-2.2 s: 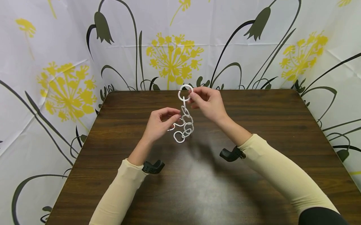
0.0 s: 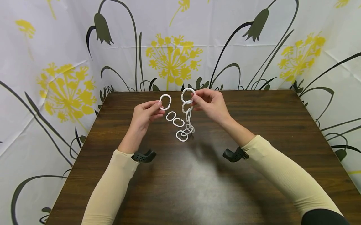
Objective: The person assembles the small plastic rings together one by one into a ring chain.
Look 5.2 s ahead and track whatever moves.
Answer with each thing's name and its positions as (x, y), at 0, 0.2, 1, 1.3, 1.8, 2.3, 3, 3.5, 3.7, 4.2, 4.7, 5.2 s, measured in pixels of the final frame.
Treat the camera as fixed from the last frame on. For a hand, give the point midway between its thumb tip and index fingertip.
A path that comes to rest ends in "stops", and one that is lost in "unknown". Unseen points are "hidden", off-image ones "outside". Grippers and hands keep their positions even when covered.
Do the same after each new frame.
white plastic ring chain: (188, 117) (188, 118) (187, 118) (186, 119) (184, 119) (186, 120) (187, 116) (193, 113) (196, 113) stops
white plastic ring: (165, 102) (166, 98) (174, 96) (176, 96) (179, 93) (183, 92) (184, 89) (193, 85) (193, 85) (194, 87) stops
left hand: (155, 103) (156, 99) (163, 97) (164, 97) (168, 94) (172, 96) (173, 98) (169, 119) (169, 121) (172, 121) (171, 122) (167, 124)
right hand: (185, 97) (184, 98) (183, 100) (182, 101) (180, 102) (181, 98) (183, 95) (191, 89) (192, 89) (191, 90) stops

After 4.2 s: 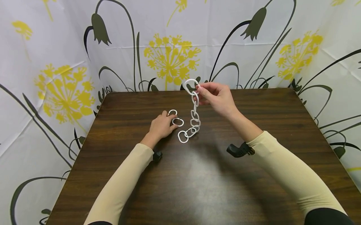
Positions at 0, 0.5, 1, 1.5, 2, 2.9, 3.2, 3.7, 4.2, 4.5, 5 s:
white plastic ring: (192, 87) (191, 88) (190, 89) (189, 88) (189, 89) (187, 92) (186, 93) (186, 96) stops
white plastic ring: (178, 122) (178, 123) (175, 124) (168, 113) (174, 86) (184, 89) (184, 90) (183, 91) (185, 98) stops
left hand: (171, 121) (170, 122) (166, 124) (159, 109) (166, 80) (174, 81) (174, 81) (173, 82) (177, 89) (180, 88) (184, 89)
right hand: (190, 90) (190, 91) (189, 92) (188, 91) (188, 92) (186, 95) (185, 96) (184, 98) stops

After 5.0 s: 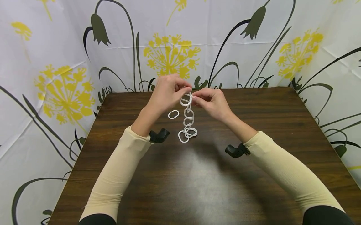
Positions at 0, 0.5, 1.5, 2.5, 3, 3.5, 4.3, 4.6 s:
white plastic ring: (186, 98) (182, 94) (188, 84) (191, 85) stops
white plastic ring: (174, 114) (174, 114) (174, 114) (174, 113) (172, 117) (165, 101) (177, 73) (178, 83)
left hand: (184, 89) (182, 85) (181, 79) (164, 113) (163, 116) (157, 98) (167, 69) (172, 74)
right hand: (185, 98) (185, 99) (187, 89) stops

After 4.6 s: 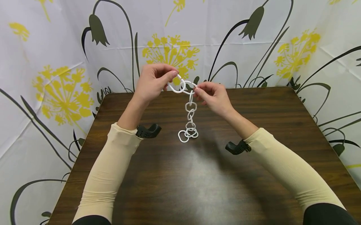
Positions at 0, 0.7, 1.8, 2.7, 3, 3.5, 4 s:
white plastic ring chain: (191, 114) (190, 115) (189, 113) (179, 112) (180, 113) (173, 131) (182, 131)
white plastic ring: (177, 83) (182, 87) (183, 81) (174, 81) (169, 83) (146, 101) (135, 127)
left hand: (171, 74) (183, 77) (179, 72) (172, 74) (164, 76) (140, 94) (130, 120)
right hand: (188, 91) (186, 93) (186, 95) (176, 145) (181, 148) (206, 148) (222, 138)

